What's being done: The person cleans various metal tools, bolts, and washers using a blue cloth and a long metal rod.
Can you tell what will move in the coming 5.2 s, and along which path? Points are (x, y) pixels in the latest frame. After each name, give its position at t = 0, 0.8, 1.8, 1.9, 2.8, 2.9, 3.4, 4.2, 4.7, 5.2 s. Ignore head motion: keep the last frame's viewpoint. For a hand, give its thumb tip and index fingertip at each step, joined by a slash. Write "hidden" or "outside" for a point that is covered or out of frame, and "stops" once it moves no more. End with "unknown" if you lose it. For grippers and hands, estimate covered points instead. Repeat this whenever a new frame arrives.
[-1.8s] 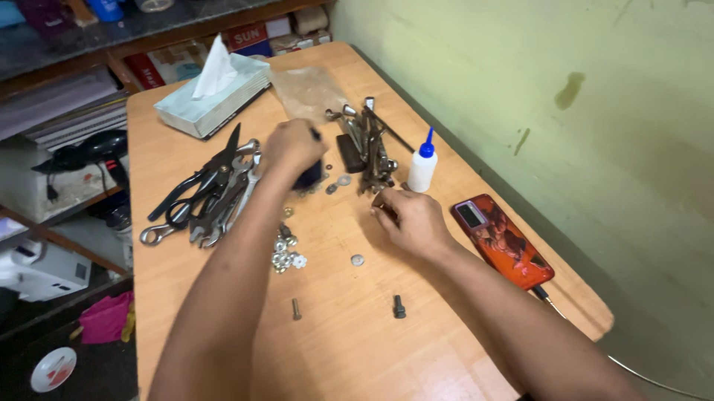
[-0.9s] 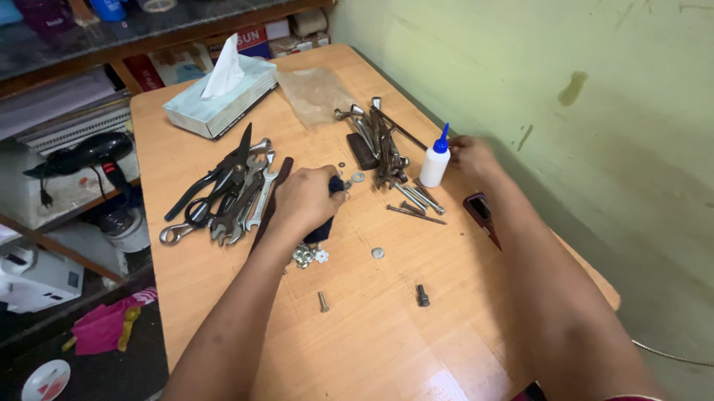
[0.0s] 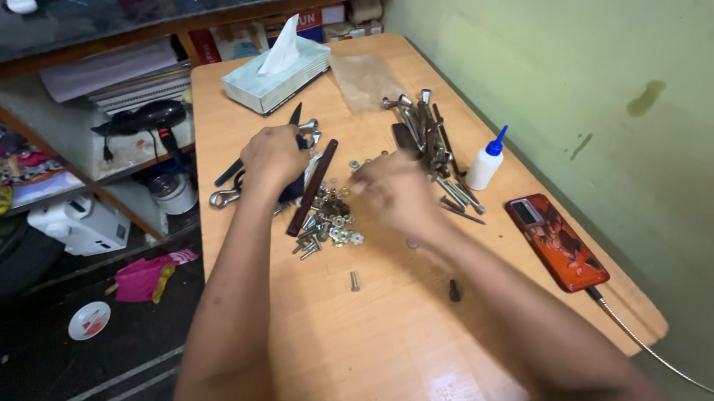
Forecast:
dark blue cloth: (293, 184) (280, 184) (470, 206) (452, 208) (323, 153) (339, 152) (383, 158) (388, 173) (397, 192) (398, 216)
thick dark maroon rod: (312, 187) (310, 184) (406, 178) (400, 179) (423, 170) (421, 165) (401, 182) (385, 178) (400, 133) (421, 156)
left hand: (310, 154)/(300, 133) (298, 147)/(281, 137) (470, 232)/(481, 183) (447, 230)/(457, 185) (323, 124)/(315, 124) (328, 128)/(337, 136) (349, 126)/(382, 132) (366, 143)/(373, 153) (399, 155)/(387, 151) (427, 190)/(426, 192)
right hand: (371, 184)/(353, 178) (282, 229)/(293, 212) (465, 195)/(450, 200) (461, 195)/(450, 205) (467, 186)/(460, 199) (459, 189)/(457, 197) (426, 213)/(432, 208) (408, 208)/(427, 198) (403, 91)/(393, 97) (451, 80)/(437, 101)

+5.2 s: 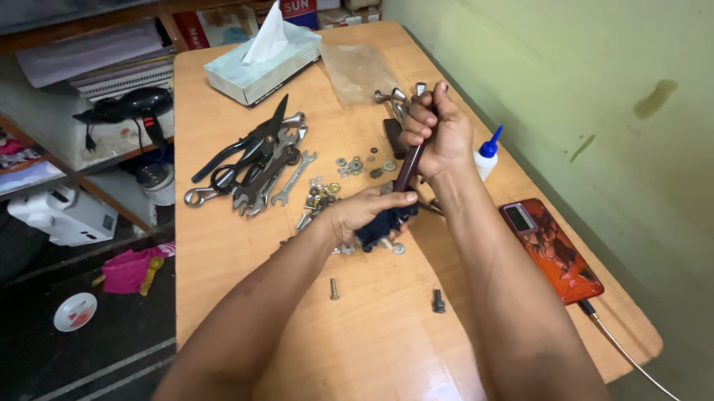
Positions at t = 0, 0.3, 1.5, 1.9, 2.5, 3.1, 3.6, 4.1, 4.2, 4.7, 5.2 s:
dark blue cloth: (383, 224) (397, 179) (318, 142) (299, 138) (291, 135) (350, 161) (365, 177) (334, 159) (328, 155) (296, 137) (349, 164)
thick dark maroon rod: (412, 159) (418, 151) (306, 139) (317, 155) (348, 165) (368, 183) (379, 182) (359, 195) (358, 188) (395, 168) (355, 148)
left hand: (414, 198)/(414, 199) (406, 193)/(388, 181) (298, 108)/(305, 111) (267, 113)/(276, 121) (275, 94)/(247, 91) (367, 162)/(349, 153) (358, 179)/(363, 167) (392, 200)/(392, 194) (399, 199)/(394, 190) (307, 124)/(291, 121) (315, 123)/(346, 136)
right hand: (445, 79)/(430, 102) (468, 85)/(450, 102) (342, 169)/(346, 181) (350, 187)/(362, 188) (396, 199)/(404, 202) (402, 216)/(403, 215) (413, 218)/(421, 212) (398, 234)/(403, 225) (402, 231)/(409, 223) (439, 222)/(443, 206) (379, 214)/(389, 205)

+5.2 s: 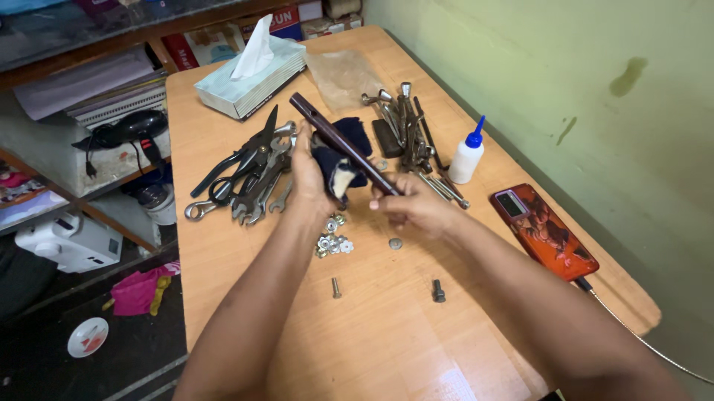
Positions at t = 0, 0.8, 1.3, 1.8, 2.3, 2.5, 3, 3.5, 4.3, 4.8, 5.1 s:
dark blue cloth: (340, 162) (358, 170) (322, 146) (316, 140) (357, 159) (325, 147) (393, 193) (346, 216) (315, 200) (301, 142) (257, 132)
thick dark maroon rod: (345, 146) (339, 162) (344, 172) (336, 166) (338, 150) (341, 167) (375, 164) (405, 162) (392, 156) (347, 168) (353, 157)
left hand: (304, 125)/(334, 136) (334, 137)/(333, 138) (296, 118)/(304, 125) (287, 114)/(303, 120) (332, 126)/(339, 131) (300, 122)/(308, 125) (390, 163)/(385, 151) (383, 205)/(377, 198) (350, 194)/(348, 179) (273, 99)/(287, 111) (211, 99)/(238, 105)
right hand: (373, 208)/(382, 198) (373, 205)/(383, 196) (362, 205)/(380, 206) (367, 190)/(377, 208) (389, 165)/(391, 204) (377, 178)/(387, 205) (405, 148)/(408, 145) (442, 129)/(429, 133) (438, 137)/(441, 126) (382, 195)/(391, 209) (404, 194)/(417, 199)

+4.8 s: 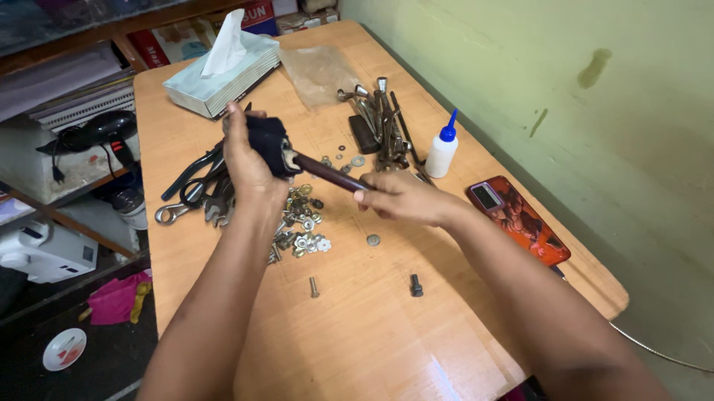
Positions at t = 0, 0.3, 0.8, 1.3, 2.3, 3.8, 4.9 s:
dark blue cloth: (269, 145) (222, 137) (361, 178) (292, 151) (367, 180) (369, 191) (339, 174)
thick dark maroon rod: (318, 169) (324, 157) (331, 138) (317, 171) (325, 145) (359, 157) (367, 163)
left hand: (235, 101)/(252, 113) (170, 103)/(201, 109) (342, 146)/(352, 145) (266, 123)/(285, 125) (368, 154)/(343, 148) (364, 150)/(363, 151) (344, 167)/(347, 158)
right hand: (356, 194)/(366, 208) (377, 193)/(392, 197) (371, 179)/(367, 163) (343, 200)/(358, 201) (365, 183)/(350, 178) (385, 137)/(377, 150) (401, 169)/(407, 178)

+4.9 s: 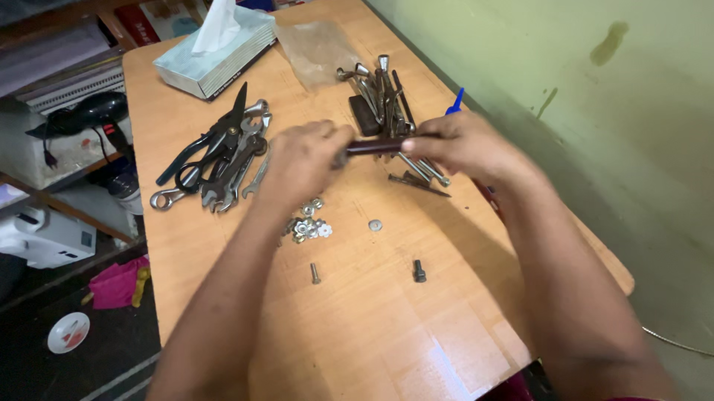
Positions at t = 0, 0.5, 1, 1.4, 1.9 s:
dark blue cloth: (339, 158) (311, 202) (301, 205) (317, 208) (354, 173)
thick dark maroon rod: (368, 147) (363, 162) (359, 165) stops
left hand: (344, 151)/(347, 141) (347, 180)/(330, 165) (342, 181)/(328, 166) (352, 187)/(345, 164) (351, 169)/(355, 153)
right hand: (404, 153)/(410, 163) (393, 171)/(389, 153) (392, 159)/(388, 149) (387, 173)/(388, 151) (389, 162)/(387, 154)

